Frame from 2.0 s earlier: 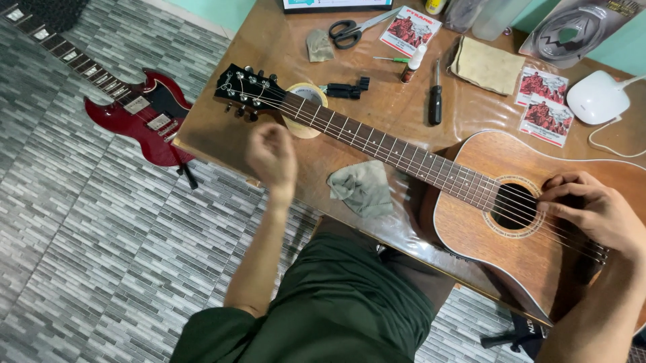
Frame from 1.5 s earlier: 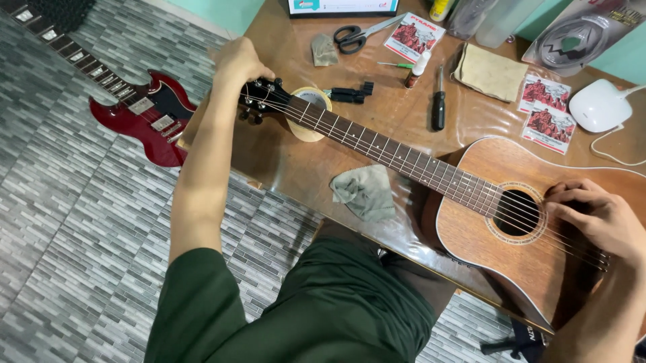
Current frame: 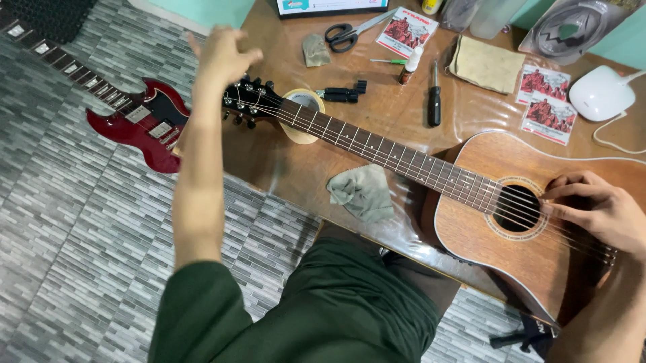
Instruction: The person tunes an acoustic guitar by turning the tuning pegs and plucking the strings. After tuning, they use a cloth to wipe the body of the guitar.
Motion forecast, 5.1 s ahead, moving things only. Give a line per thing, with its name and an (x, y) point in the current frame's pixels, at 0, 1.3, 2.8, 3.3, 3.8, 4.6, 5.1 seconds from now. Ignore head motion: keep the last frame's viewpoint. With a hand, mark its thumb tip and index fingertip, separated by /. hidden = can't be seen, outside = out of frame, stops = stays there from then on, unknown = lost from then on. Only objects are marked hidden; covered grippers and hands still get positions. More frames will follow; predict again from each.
left hand: (263, 52)/(248, 38) (339, 125)/(343, 118) (350, 141)/(348, 130) (352, 146)/(352, 128) (349, 147)/(350, 135) (350, 137)/(348, 123) (351, 138)/(346, 124)
right hand: (545, 211)/(545, 202) (545, 212)/(547, 207) (541, 224)/(541, 208) (537, 242)/(543, 213) (543, 227)/(539, 208) (550, 214)/(543, 208) (551, 218)/(545, 204)

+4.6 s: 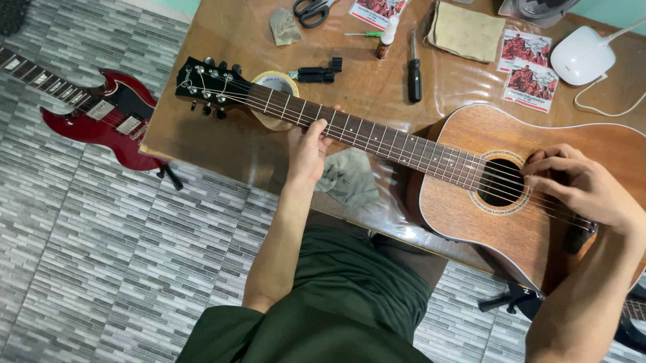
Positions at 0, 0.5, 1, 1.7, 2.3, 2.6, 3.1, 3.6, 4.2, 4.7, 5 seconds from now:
left hand: (325, 120)/(321, 104) (325, 120)/(319, 105) (210, 38)/(201, 46) (220, 61)/(195, 41) (326, 122)/(323, 120) (328, 122)/(317, 121) (328, 121)/(314, 119) (316, 111)/(315, 107) (307, 119)/(310, 138) (230, 67)/(223, 62) (235, 64)/(217, 57)
right hand: (530, 183)/(523, 177) (531, 186)/(525, 173) (530, 179)/(525, 168) (527, 181)/(526, 169) (525, 196)/(527, 176) (529, 188)/(526, 174) (531, 187)/(527, 171) (530, 187)/(528, 173) (530, 186)/(531, 174) (536, 173)/(529, 167) (534, 173)/(530, 170)

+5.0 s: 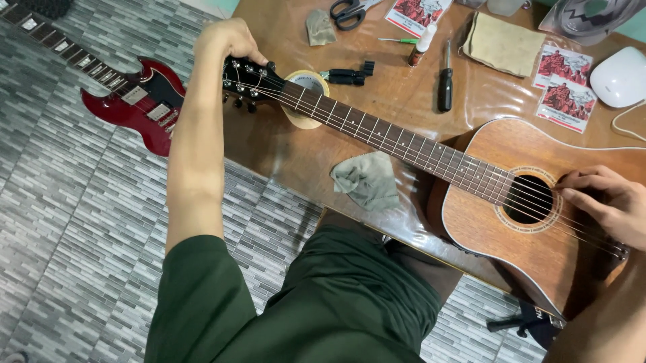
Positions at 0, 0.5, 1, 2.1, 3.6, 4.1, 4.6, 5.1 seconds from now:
left hand: (270, 61)/(253, 52) (333, 115)/(337, 147) (345, 114)/(348, 107) (362, 115)/(360, 109) (279, 70)/(265, 60) (354, 118)/(332, 161) (360, 119)/(358, 114) (360, 119)/(350, 120)
right hand: (564, 193)/(560, 190) (557, 209)/(559, 194) (563, 202)/(560, 191) (581, 183)/(575, 180) (572, 183)/(569, 181) (559, 207)/(565, 192) (567, 199)/(570, 193) (574, 191)/(573, 185)

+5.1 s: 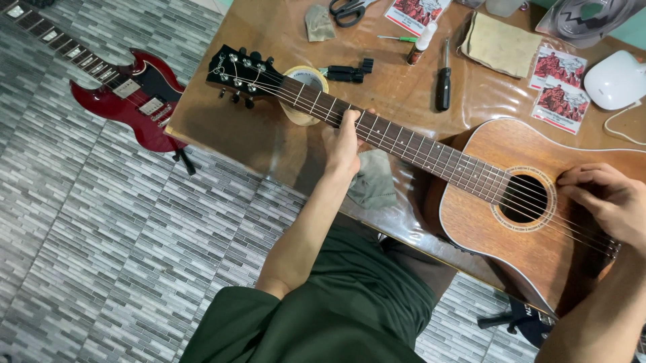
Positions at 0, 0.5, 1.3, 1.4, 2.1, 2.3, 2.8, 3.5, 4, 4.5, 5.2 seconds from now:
left hand: (357, 114)/(346, 115) (265, 27)/(263, 22) (286, 42)/(267, 32) (271, 20)/(261, 42) (358, 115)/(364, 111) (357, 115)/(362, 110) (357, 114)/(360, 110) (279, 64)/(249, 60) (286, 45)/(269, 47) (354, 114)/(351, 113) (345, 122)/(340, 160)
right hand: (564, 188)/(563, 182) (552, 193)/(561, 182) (553, 191)/(557, 185) (549, 201)/(554, 188) (564, 190)/(560, 190) (553, 198)/(558, 189) (567, 182)/(564, 187) (565, 183)/(562, 185) (553, 193)/(562, 187) stops

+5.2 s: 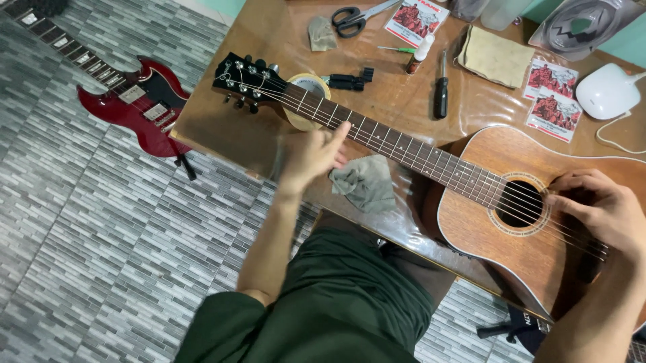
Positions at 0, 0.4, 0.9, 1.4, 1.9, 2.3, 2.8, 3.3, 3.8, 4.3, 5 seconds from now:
left hand: (347, 124)/(342, 162) (287, 74)/(261, 52) (301, 37)/(295, 40) (357, 119)/(352, 115) (356, 120)/(354, 120) (288, 69)/(286, 77) (273, 67)/(271, 66) (276, 70)/(270, 65) (308, 108)/(315, 133) (357, 119)/(358, 113) (357, 119)/(357, 114)
right hand: (548, 201)/(555, 191) (559, 187)/(555, 189) (546, 200)/(552, 193) (543, 205)/(549, 195) (575, 174)/(558, 187) (561, 184)/(562, 184) (563, 182)/(560, 184) (560, 182)/(559, 183) (548, 206)/(550, 200) (542, 209)/(547, 197) (547, 203)/(552, 196)

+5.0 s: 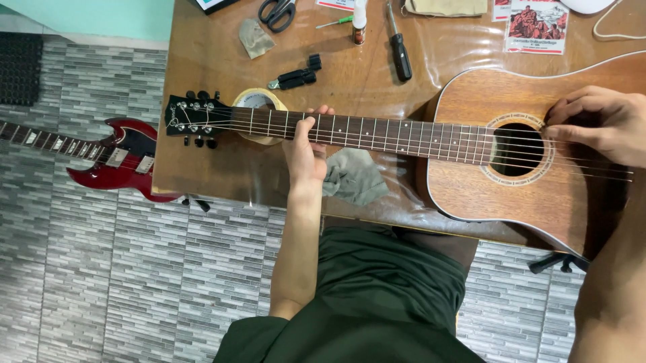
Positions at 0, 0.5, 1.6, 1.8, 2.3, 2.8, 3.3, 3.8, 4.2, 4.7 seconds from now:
left hand: (312, 117)/(312, 111) (310, 119)/(315, 116) (217, 86)/(205, 80) (218, 85)/(201, 78) (246, 70)/(243, 54) (328, 142)/(311, 125) (331, 146)/(314, 123) (331, 146)/(312, 123) (317, 149)/(298, 126) (315, 150)/(298, 124)
right hand: (548, 133)/(552, 123) (547, 131)/(557, 114) (546, 109)/(545, 109) (546, 111)/(543, 110) (539, 137)/(547, 128) (543, 140)/(547, 128) (551, 129)/(553, 119) (557, 112)/(558, 112) (541, 145)/(543, 129) (549, 131)/(548, 125)

